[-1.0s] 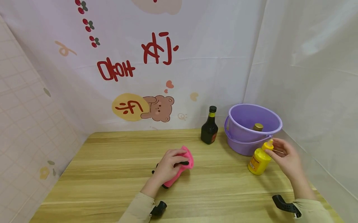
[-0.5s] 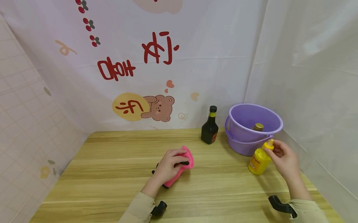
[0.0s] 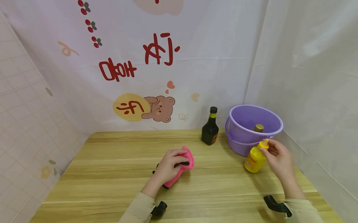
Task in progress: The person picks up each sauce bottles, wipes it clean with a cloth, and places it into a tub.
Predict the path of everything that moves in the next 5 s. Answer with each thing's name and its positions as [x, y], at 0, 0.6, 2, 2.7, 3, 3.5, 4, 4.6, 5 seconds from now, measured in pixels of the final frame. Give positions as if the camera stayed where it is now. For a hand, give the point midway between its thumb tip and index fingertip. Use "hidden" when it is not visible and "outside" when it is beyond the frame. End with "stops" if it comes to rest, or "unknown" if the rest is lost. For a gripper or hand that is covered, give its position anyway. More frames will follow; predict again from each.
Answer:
yellow mustard bottle: [256, 158] [228, 154] [192, 151] [188, 150] stops
pink cloth with black trim: [178, 167] [179, 164] [170, 154] [172, 151] [173, 149] [174, 154] [173, 157] [171, 163] [168, 164]
left hand: [187, 164] [186, 160] [176, 149] [177, 146] [179, 145] [182, 151] [180, 154] [178, 160] [178, 162]
right hand: [265, 147] [234, 142] [192, 139] [189, 137] stops

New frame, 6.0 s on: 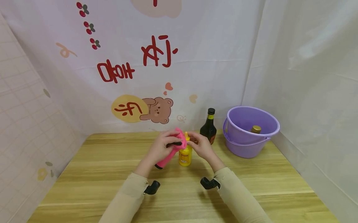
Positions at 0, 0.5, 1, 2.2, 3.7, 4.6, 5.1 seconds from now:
pink cloth with black trim: [172, 149] [172, 155] [171, 158] [166, 166] [171, 151] [170, 158] [171, 160]
left hand: [179, 144] [179, 151] [177, 155] [175, 163] [179, 148] [178, 156] [176, 157]

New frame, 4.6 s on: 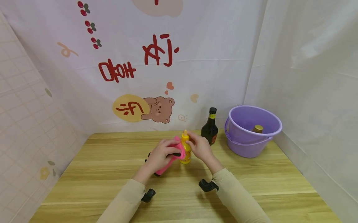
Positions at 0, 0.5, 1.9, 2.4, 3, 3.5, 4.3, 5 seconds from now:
pink cloth with black trim: [172, 157] [173, 159] [166, 156] [173, 151] [172, 155] [171, 157] [170, 163] [166, 165]
left hand: [179, 156] [178, 156] [173, 150] [179, 146] [179, 151] [177, 154] [176, 160] [175, 162]

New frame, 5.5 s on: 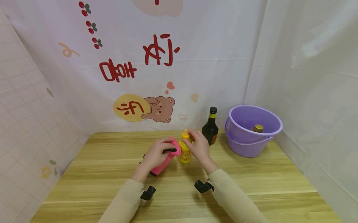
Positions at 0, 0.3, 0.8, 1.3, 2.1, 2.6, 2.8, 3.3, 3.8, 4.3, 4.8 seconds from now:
pink cloth with black trim: [167, 156] [167, 152] [169, 147] [173, 152] [172, 157] [170, 161] [169, 162] [166, 164] [171, 145] [175, 149] [174, 154]
left hand: [173, 151] [172, 147] [175, 142] [180, 148] [177, 154] [178, 158] [178, 160] [175, 160] [176, 139] [181, 144] [180, 150]

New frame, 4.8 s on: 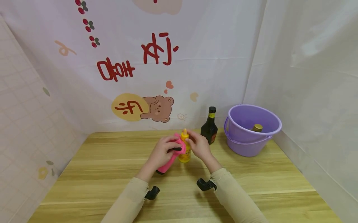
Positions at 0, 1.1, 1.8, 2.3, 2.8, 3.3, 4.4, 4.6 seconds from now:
pink cloth with black trim: [173, 154] [170, 159] [166, 165] [166, 163] [167, 153] [169, 148] [171, 155] [171, 156]
left hand: [179, 150] [176, 155] [175, 161] [174, 158] [172, 147] [175, 143] [177, 152] [177, 153]

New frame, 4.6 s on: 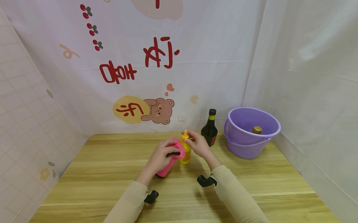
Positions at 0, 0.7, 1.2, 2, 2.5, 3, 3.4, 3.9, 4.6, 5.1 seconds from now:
pink cloth with black trim: [172, 157] [169, 163] [167, 166] [173, 151] [173, 156] [173, 159] [170, 164] [168, 167] stops
left hand: [178, 154] [178, 160] [176, 163] [179, 146] [181, 152] [179, 156] [178, 161] [177, 164] stops

